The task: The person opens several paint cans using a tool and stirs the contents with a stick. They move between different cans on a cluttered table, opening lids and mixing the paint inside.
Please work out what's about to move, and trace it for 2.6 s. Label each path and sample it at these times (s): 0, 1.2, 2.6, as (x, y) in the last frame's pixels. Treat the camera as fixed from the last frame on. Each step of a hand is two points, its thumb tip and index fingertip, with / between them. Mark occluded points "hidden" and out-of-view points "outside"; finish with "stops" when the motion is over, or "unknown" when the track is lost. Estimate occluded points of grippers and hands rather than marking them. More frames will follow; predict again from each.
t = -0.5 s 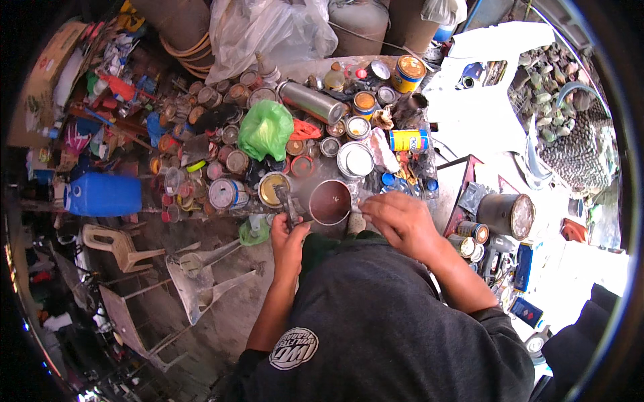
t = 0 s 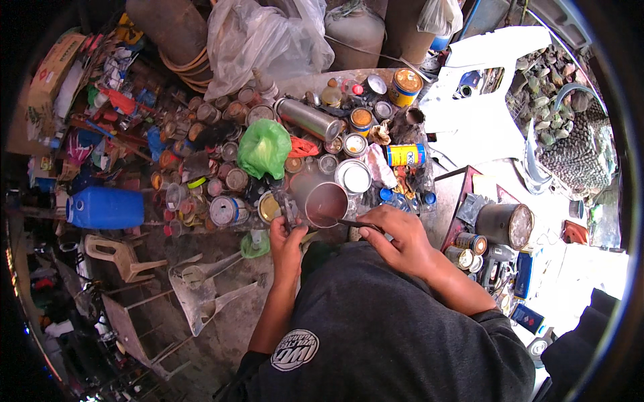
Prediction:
spray gun with metal paint cup: (318, 206) (328, 205) (304, 209)
dark flat stirring stick: (360, 225) (374, 200) (429, 120)
left hand: (303, 227)/(293, 217) (316, 227)/(312, 221) (296, 230)/(294, 222)
right hand: (365, 234)/(360, 220) (391, 198)/(389, 192) (441, 122)/(443, 118)

